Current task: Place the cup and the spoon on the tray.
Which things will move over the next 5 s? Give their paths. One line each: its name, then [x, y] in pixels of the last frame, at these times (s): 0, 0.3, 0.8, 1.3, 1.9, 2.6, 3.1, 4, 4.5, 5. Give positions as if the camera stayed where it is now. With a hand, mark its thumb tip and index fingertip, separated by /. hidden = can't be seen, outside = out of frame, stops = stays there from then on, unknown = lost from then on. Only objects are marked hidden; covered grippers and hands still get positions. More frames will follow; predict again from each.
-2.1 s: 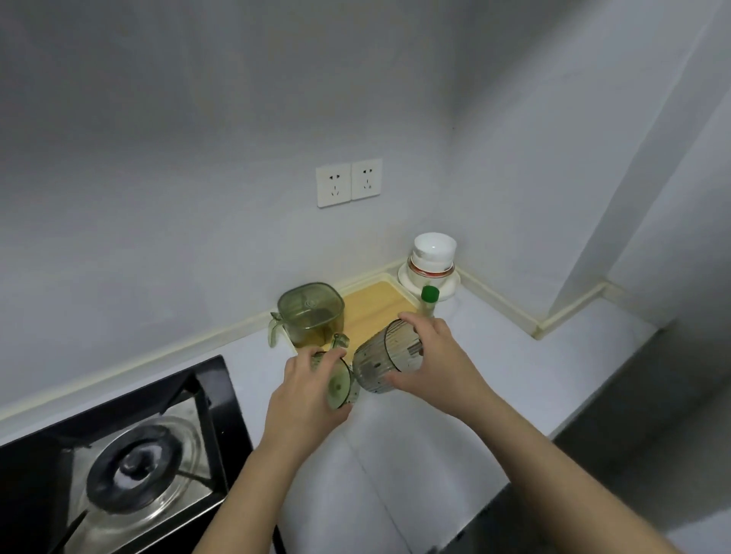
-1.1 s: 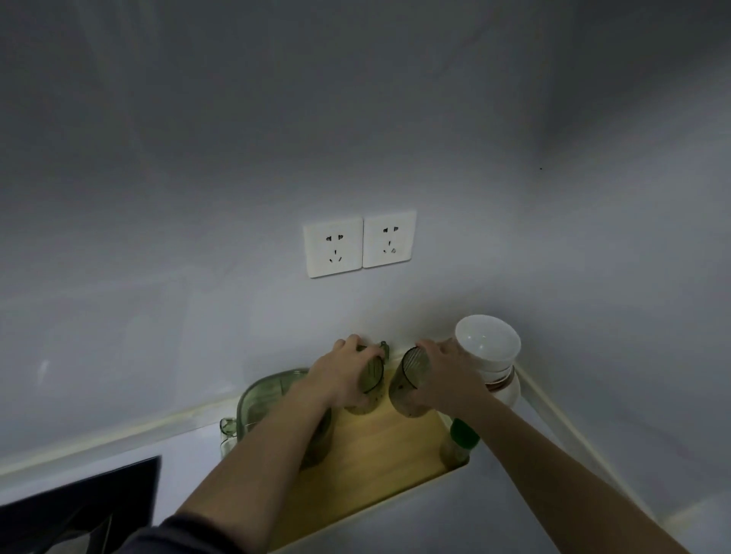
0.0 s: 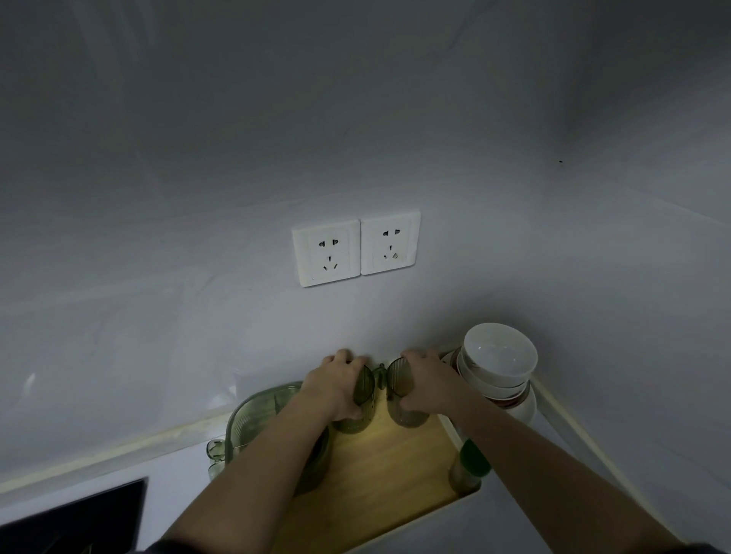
gray ribbed mug: [404, 392] [398, 382] [395, 381] [395, 379] [396, 379] [402, 376] stops
left hand: [358, 411]/[366, 350] [362, 411]/[364, 351] [365, 409]/[359, 351] [357, 410]/[357, 348] [367, 416]/[348, 348] outside unknown
right hand: [398, 400]/[402, 356] [392, 392]/[397, 346] [388, 388]/[395, 338] [393, 392]/[395, 339] [391, 394]/[401, 332] outside/[206, 548] unknown

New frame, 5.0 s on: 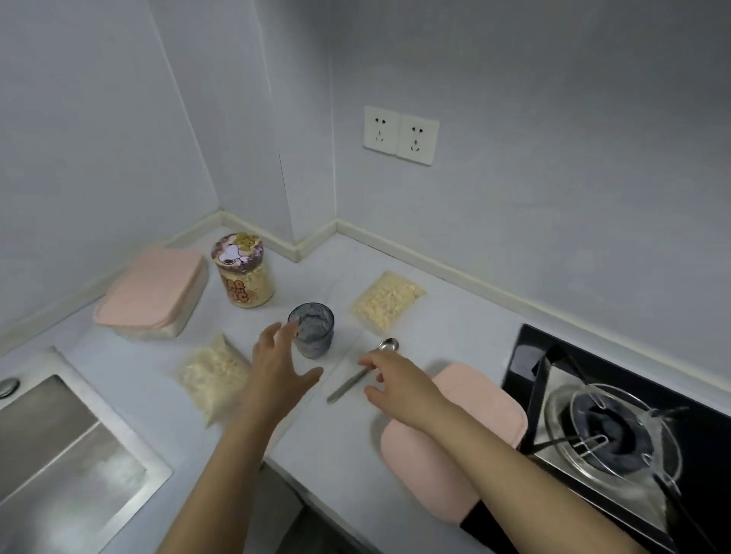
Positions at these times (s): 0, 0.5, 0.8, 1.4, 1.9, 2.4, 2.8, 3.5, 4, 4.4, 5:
dark textured glass cup: [312, 330] [317, 324] [313, 325] [305, 329] [353, 332] [587, 466] outside outside outside outside outside
metal spoon: [361, 372] [361, 372] [359, 371] [369, 365] [416, 325] [708, 511] outside hidden hidden hidden hidden
left hand: [319, 368]/[295, 321] [324, 343]/[311, 293] [323, 342]/[306, 291] [317, 347]/[298, 292] [368, 353]/[348, 291] [621, 533]/[611, 416] outside outside outside outside outside
right hand: [365, 384]/[358, 358] [353, 378]/[344, 354] [367, 371]/[354, 359] [389, 362]/[373, 360] [422, 327]/[411, 321] [714, 528]/[693, 515] outside unknown

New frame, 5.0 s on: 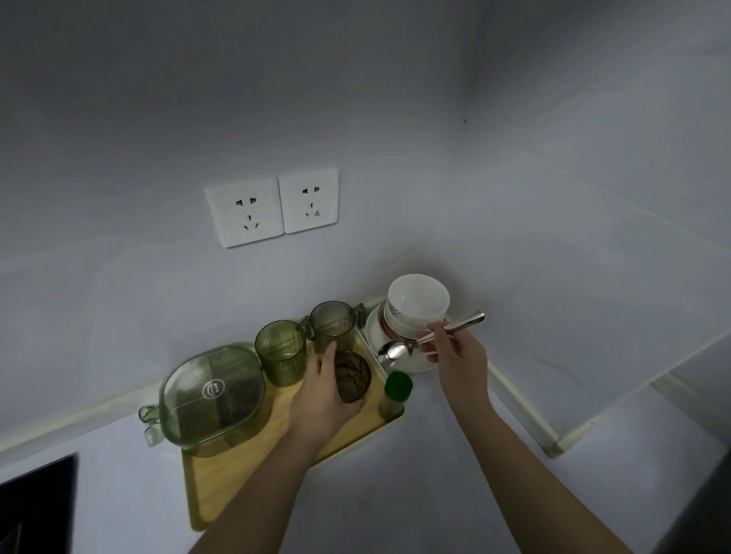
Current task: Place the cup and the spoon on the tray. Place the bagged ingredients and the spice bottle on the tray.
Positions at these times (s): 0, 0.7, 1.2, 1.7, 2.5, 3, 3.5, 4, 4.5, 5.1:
dark textured glass cup: [348, 376] [343, 382] [356, 370] [367, 366] [372, 361] [372, 361] [372, 361] hidden hidden hidden
metal spoon: [431, 337] [392, 345] [388, 347] [401, 346] [400, 362] [400, 362] hidden hidden hidden hidden
left hand: [368, 397]/[331, 337] [355, 411]/[331, 376] [368, 398]/[346, 366] [375, 395]/[355, 367] outside unknown
right hand: [437, 327]/[426, 332] [399, 336]/[388, 341] [400, 340]/[388, 338] [405, 352]/[397, 352] outside unknown

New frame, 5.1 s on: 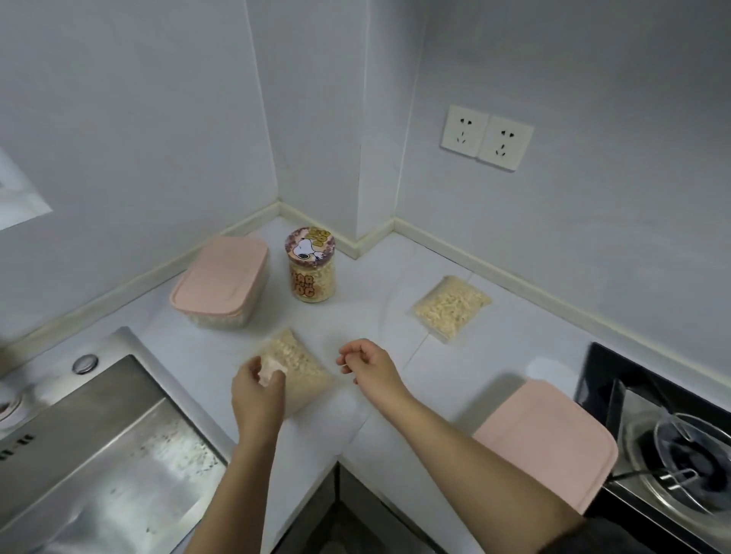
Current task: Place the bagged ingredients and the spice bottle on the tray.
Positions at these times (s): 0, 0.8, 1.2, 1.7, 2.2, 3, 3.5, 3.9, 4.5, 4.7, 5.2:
clear zip bag of oats: [292, 370] [329, 358] [370, 363] [388, 364] [390, 373] [388, 372] [387, 369] [390, 368] [389, 368] stops
clear zip bag of oats: [451, 307] [451, 307] [451, 307] [451, 307] [448, 305] [408, 321] [404, 331] [404, 332] [405, 332] [404, 333] hidden
left hand: [275, 371]/[256, 356] [300, 313]/[305, 324] [355, 331]/[360, 338] [381, 336]/[379, 340] [384, 342]/[379, 349] [388, 348]/[388, 346] [385, 342]/[394, 334] [386, 337]/[388, 338] [388, 334]/[389, 336] [387, 338]/[388, 337] [381, 335]/[383, 329]
right hand: [350, 357]/[338, 354] [348, 319]/[343, 311] [396, 339]/[393, 337] [419, 328]/[410, 333] [436, 328]/[445, 327] [421, 326]/[423, 326] [418, 332]/[419, 334] [422, 336]/[422, 333] [427, 325]/[417, 326] [420, 321]/[413, 322] [419, 332]/[413, 335]

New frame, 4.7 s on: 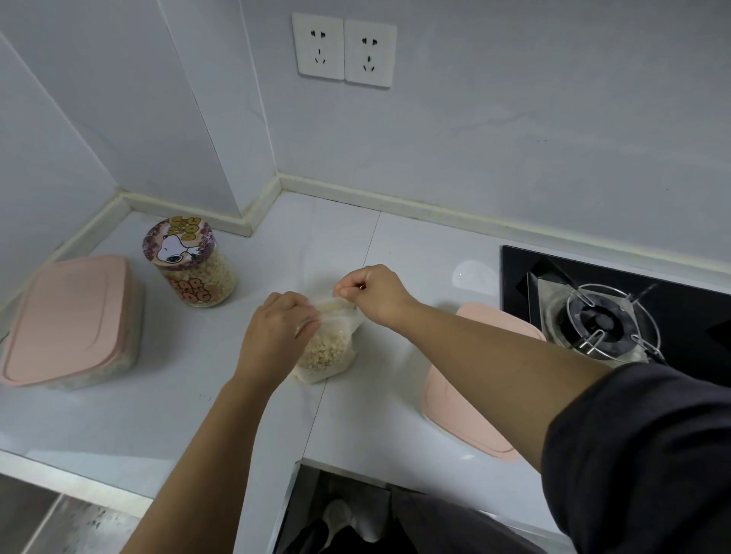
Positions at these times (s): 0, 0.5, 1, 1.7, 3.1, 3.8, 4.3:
clear zip bag of oats: [327, 348] [323, 351] [324, 355] [321, 359] [184, 462] outside outside
left hand: [312, 323]/[313, 321] [305, 323]/[304, 316] [300, 327]/[298, 326] [291, 323]/[291, 333] [131, 427]/[118, 453] outside outside
right hand: [343, 291]/[336, 294] [345, 304]/[340, 309] [338, 310]/[334, 313] [329, 317]/[327, 317] [165, 390]/[169, 390] outside outside

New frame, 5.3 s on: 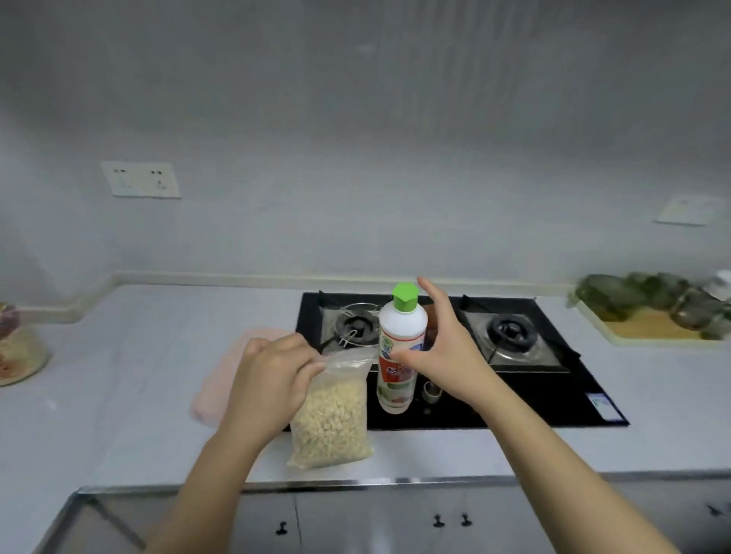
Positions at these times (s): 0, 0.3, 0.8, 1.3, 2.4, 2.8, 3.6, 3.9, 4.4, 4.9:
clear zip bag of oats: [331, 412] [452, 395] [571, 341] [674, 347] outside outside outside outside [713, 306] [690, 304]
white detergent bottle with green cap: [401, 350] [522, 365] [618, 340] [730, 361] outside outside stops
left hand: [321, 361]/[318, 373] [454, 343]/[447, 355] [579, 305]/[572, 320] [687, 312]/[673, 326] outside outside outside outside [704, 285]/[696, 289] [671, 288]/[667, 281]
right hand: [391, 355]/[413, 276] [518, 363]/[551, 299] [616, 333]/[652, 288] [729, 354]/outside outside outside outside outside [724, 293]/outside [696, 287]/[695, 292]

